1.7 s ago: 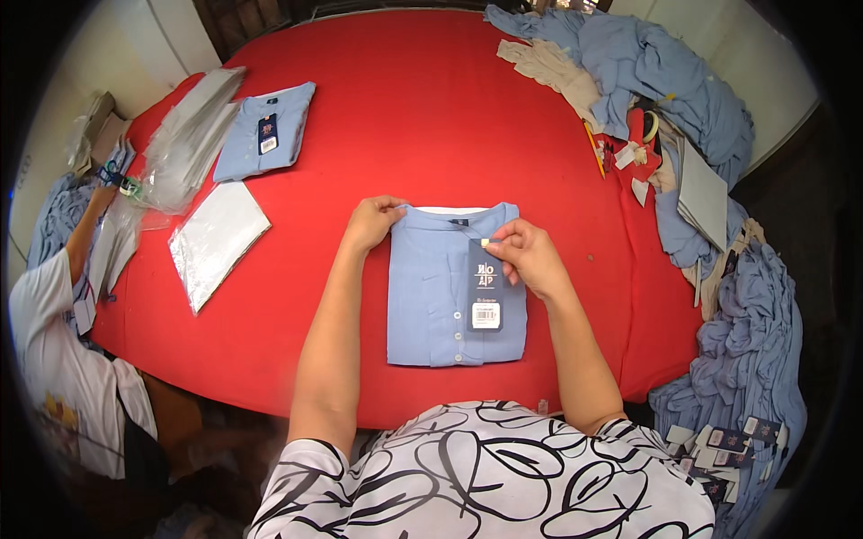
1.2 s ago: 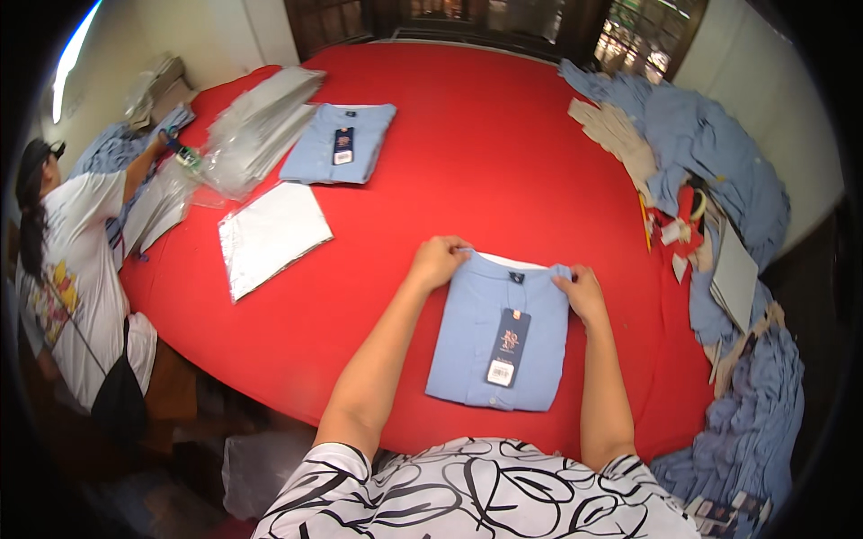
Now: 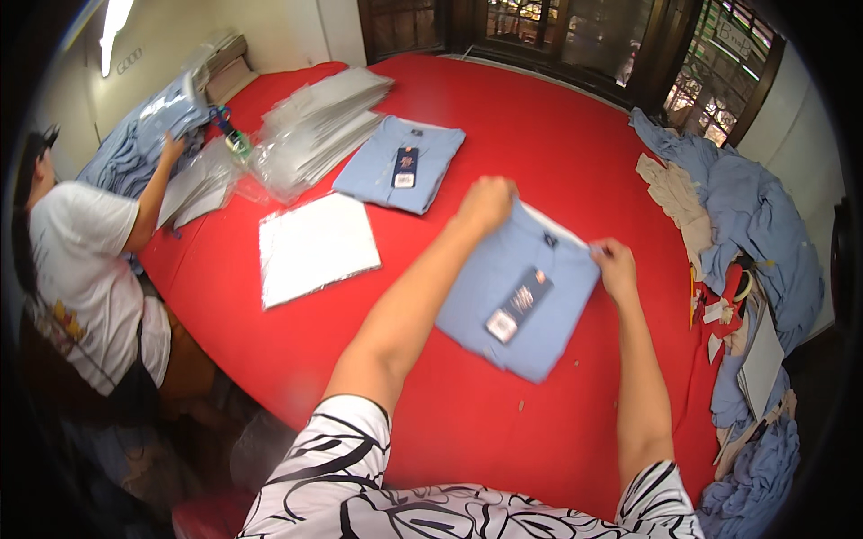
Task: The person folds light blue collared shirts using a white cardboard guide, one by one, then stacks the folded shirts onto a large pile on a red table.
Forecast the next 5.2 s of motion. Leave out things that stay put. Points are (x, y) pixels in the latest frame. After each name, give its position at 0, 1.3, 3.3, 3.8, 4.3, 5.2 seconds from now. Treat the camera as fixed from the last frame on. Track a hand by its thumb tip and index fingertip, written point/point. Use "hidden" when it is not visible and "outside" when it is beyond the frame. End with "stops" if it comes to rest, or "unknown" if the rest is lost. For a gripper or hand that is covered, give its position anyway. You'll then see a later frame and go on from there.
folded light blue shirt with tag: (519, 290) (448, 187) (451, 172) stops
left hand: (509, 197)/(511, 194) (475, 222)/(464, 180) unknown
right hand: (594, 253)/(594, 247) (497, 148)/(500, 148) outside unknown

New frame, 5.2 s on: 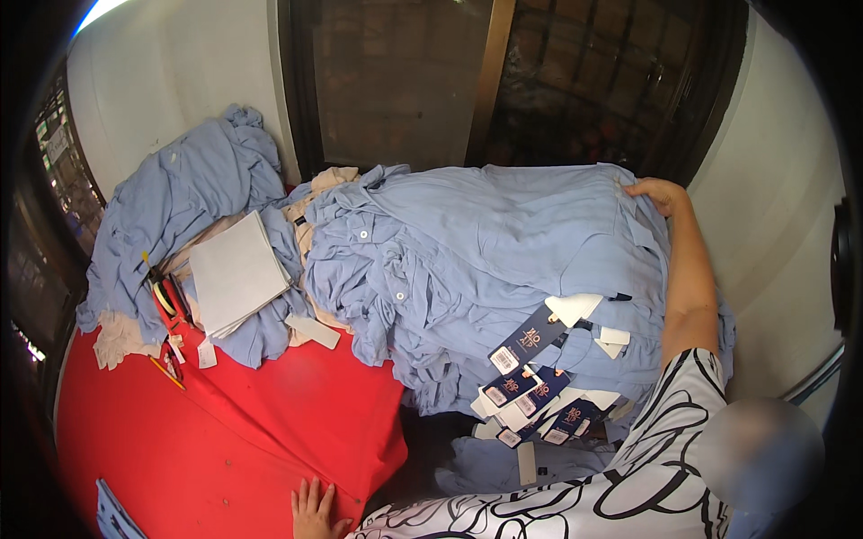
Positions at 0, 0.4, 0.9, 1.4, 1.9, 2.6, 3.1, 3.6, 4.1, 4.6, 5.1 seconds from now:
stack of unfolded light blue shirts: (506, 243) (513, 234) (564, 241) (469, 356) (300, 386) (223, 505) (225, 514) (230, 508) (226, 511) (224, 513) (233, 500)
left hand: (351, 523)/(331, 486) (441, 462)/(441, 433) (532, 288)/(545, 320) (445, 385)/(478, 386) (209, 498)/(247, 477) unknown
right hand: (622, 188)/(616, 191) (622, 183)/(625, 165) (681, 198)/(689, 161) (446, 536)/(444, 529) outside outside outside outside outside outside outside

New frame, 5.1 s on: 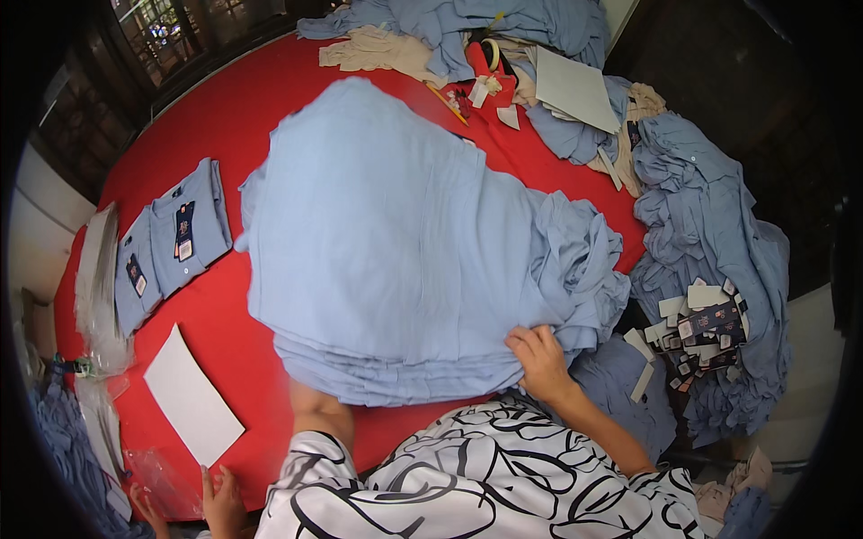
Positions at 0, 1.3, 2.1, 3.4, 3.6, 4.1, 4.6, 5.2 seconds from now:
stack of unfolded light blue shirts: (405, 256) (400, 258) (416, 270) (441, 255) (433, 272) (396, 257) (252, 4) (279, 101)
left hand: (192, 431)/(210, 409) (311, 313)/(307, 296) (309, 342)/(298, 320) (313, 330)/(333, 310) (335, 376)/(343, 349) (192, 278)/(219, 241) unknown
right hand: (518, 367)/(511, 341) (576, 229)/(565, 212) (566, 303)/(556, 270) (592, 280)/(533, 294) (580, 257)/(535, 271) (631, 122)/(605, 111) outside (367, 79)/(368, 80)

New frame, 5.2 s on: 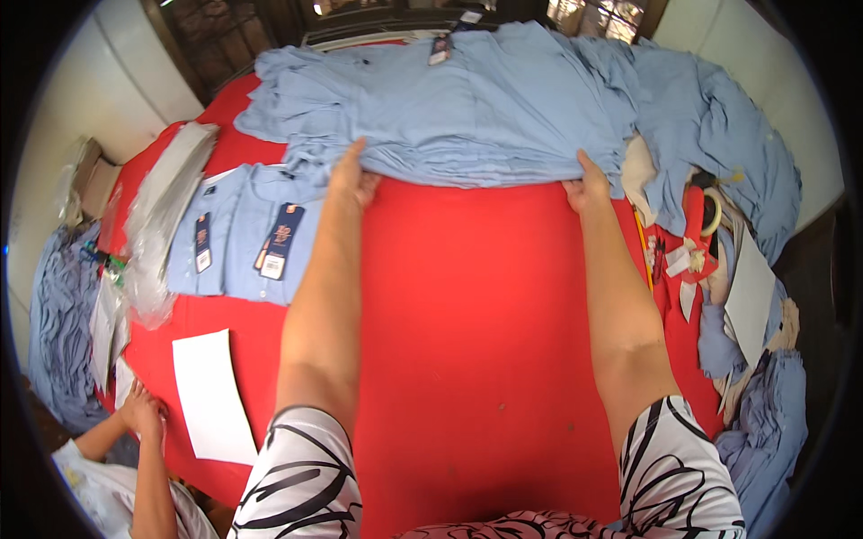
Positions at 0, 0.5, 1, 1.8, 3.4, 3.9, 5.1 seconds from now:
light blue short-sleeved shirt: (452, 94) (452, 94) (450, 88) (556, 422) (520, 469) (515, 376) (507, 420)
left hand: (355, 146)/(361, 152) (368, 378)/(366, 364) (427, 179)/(427, 166) (540, 432)/(542, 395) unknown
right hand: (568, 156)/(565, 152) (592, 316)/(590, 307) (584, 398)/(590, 377) (654, 415)/(658, 405) (752, 372)/(751, 333) (587, 432)/(617, 405) (652, 488)/(658, 476)

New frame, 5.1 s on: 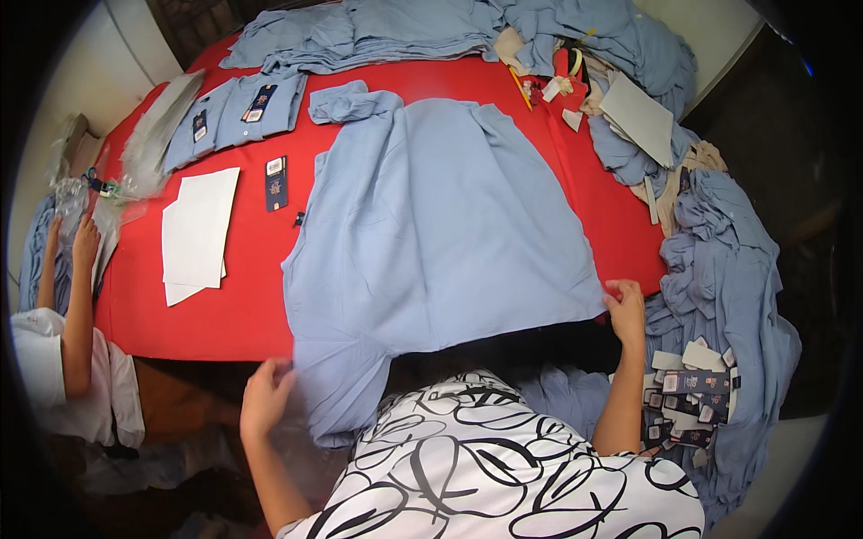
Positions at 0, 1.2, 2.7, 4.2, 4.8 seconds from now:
light blue short-sleeved shirt: (438, 229) (419, 219) (420, 206) (416, 199) (413, 217)
left hand: (290, 366)/(287, 357) (277, 163)/(273, 158) (276, 164)/(276, 160) (284, 127)/(284, 106) (281, 176)/(263, 159)
right hand: (608, 295)/(609, 281) (527, 101)/(534, 99) (539, 105)/(541, 103) (520, 96)/(526, 88) (548, 154)/(549, 142)

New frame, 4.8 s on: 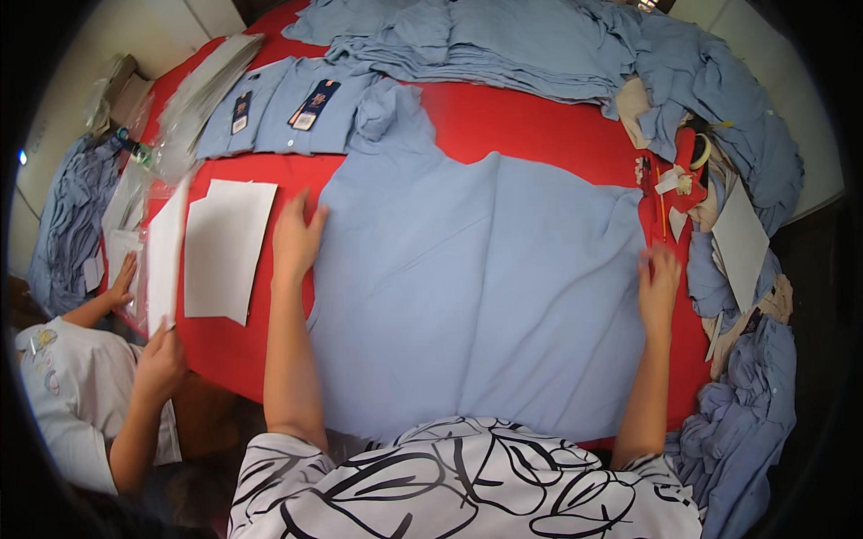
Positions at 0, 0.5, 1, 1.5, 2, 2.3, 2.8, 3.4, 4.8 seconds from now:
light blue short-sleeved shirt: (479, 296) (479, 296) (466, 302) (469, 294) (469, 294) (469, 294) (470, 291) (485, 318) (485, 318)
cardboard guide sheet: (740, 243) (740, 243) (740, 243) (740, 243) (740, 243) (740, 243) (740, 243) (740, 243) (364, 263)
left hand: (327, 208)/(309, 182) (284, 233)/(267, 230) (295, 398)/(296, 407) (333, 384)/(317, 357) (385, 221)/(393, 207) (419, 184)/(415, 158) (436, 194)/(410, 141) (426, 183)/(408, 142) outside
right hand: (640, 264)/(645, 249) (619, 318)/(642, 301) (626, 411)/(636, 410) (607, 380)/(631, 366) (644, 243)/(645, 228) (623, 198)/(628, 184) (423, 158)/(424, 151) (681, 401)/(681, 414) (454, 241)/(434, 222)

